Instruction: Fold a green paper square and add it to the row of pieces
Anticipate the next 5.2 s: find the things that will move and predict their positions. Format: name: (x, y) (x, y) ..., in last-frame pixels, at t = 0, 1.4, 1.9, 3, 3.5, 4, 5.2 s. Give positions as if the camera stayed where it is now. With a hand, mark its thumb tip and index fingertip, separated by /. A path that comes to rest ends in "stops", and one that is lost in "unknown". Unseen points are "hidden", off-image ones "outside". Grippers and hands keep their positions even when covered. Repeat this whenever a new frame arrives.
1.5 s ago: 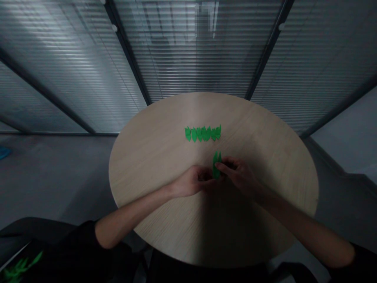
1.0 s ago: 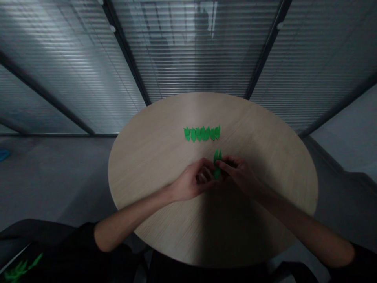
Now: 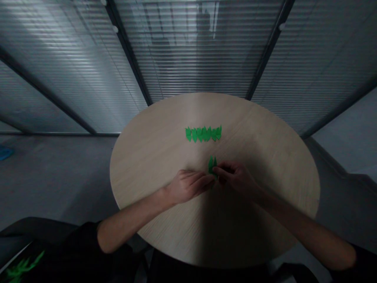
left hand: (211, 186)/(211, 180) (208, 165)/(205, 165) (210, 167)/(208, 155) (210, 167)/(208, 163) (211, 168)/(210, 163) (210, 168)/(212, 170) (217, 171)/(211, 164)
right hand: (211, 169)/(216, 179) (213, 168)/(212, 168) (213, 171)/(215, 172) (212, 170)/(212, 173) stops

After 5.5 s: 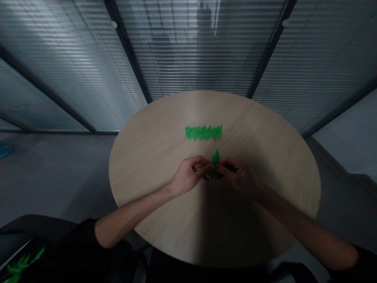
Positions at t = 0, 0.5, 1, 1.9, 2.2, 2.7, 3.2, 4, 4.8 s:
left hand: (217, 166)/(212, 169) (215, 166)/(211, 170) (214, 164)/(210, 168) (214, 163)/(207, 167) (214, 164)/(210, 168) (212, 169)/(218, 163) (213, 167)/(216, 162) (206, 168)/(214, 165) (212, 168)/(207, 160)
right hand: (214, 166)/(214, 171) (213, 168)/(213, 171) (212, 170)/(210, 172) (210, 172)/(210, 178) (214, 167)/(214, 168) (215, 168)/(212, 168) (215, 166)/(212, 167) (216, 163)/(214, 171) (215, 166)/(213, 167)

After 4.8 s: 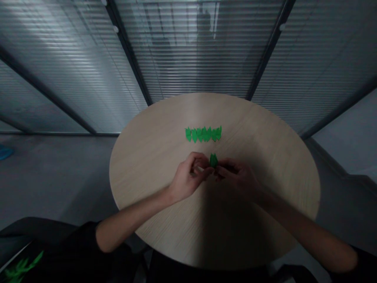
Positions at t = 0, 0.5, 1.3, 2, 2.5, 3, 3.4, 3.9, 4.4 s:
left hand: (212, 170)/(207, 162) (210, 169)/(212, 169) (214, 169)/(209, 165) (215, 169)/(211, 166) (214, 170)/(212, 165) (206, 166)/(208, 164) (208, 171)/(210, 170) stops

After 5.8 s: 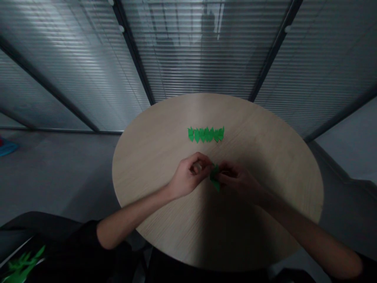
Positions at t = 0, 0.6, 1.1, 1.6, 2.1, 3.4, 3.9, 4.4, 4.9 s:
green folded paper piece: (215, 176) (219, 179) (219, 178) (221, 176) (221, 176) (223, 175) (222, 174) (221, 175) (216, 173)
left hand: (212, 167)/(209, 167) (212, 173)/(211, 168) (209, 174)/(211, 174) (211, 174)/(210, 174) (210, 175)/(211, 175) (214, 172)/(212, 172) (215, 175)/(215, 173) (216, 173)/(212, 173) (216, 170)/(212, 171)
right hand: (213, 176)/(215, 176) (217, 178)/(219, 177) (216, 177)/(216, 175) (214, 176)/(216, 173) (215, 173)/(218, 172) (218, 169)/(218, 169) (218, 169)/(217, 171) (217, 169)/(215, 169) (216, 169)/(212, 166)

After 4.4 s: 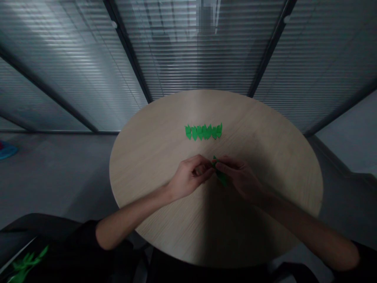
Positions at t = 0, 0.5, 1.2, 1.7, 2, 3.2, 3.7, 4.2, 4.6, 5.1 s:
green folded paper piece: (219, 172) (214, 171) (216, 172) (214, 173) (215, 173) (213, 170) (214, 165) (214, 163) stops
left hand: (214, 170)/(210, 170) (215, 167)/(210, 169) (215, 171)/(211, 173) (215, 172)/(210, 174) (215, 172)/(210, 174) (214, 166)/(208, 171) (212, 164)/(210, 165) (214, 170)/(211, 165) (214, 168)/(210, 166) (213, 171)/(203, 164)

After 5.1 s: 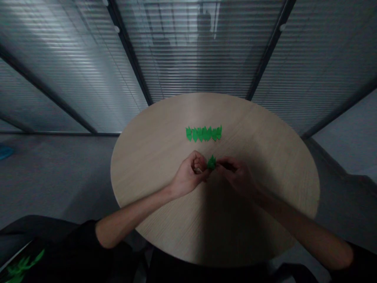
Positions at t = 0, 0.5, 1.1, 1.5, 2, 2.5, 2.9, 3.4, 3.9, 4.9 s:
left hand: (213, 172)/(203, 166) (215, 172)/(204, 164) (211, 169)/(204, 164) (210, 173)/(205, 166) (208, 172)/(204, 164) (209, 172)/(206, 160) (210, 172)/(206, 162) (213, 172)/(203, 162) (212, 171)/(203, 164) (211, 171)/(207, 159)
right hand: (215, 166)/(213, 168) (215, 166)/(213, 168) (217, 165)/(217, 164) (212, 169)/(213, 167) (210, 171)/(207, 169) (213, 167)/(212, 172) (211, 168)/(209, 170) (209, 169)/(205, 169) (209, 168)/(207, 172) (217, 162)/(217, 165)

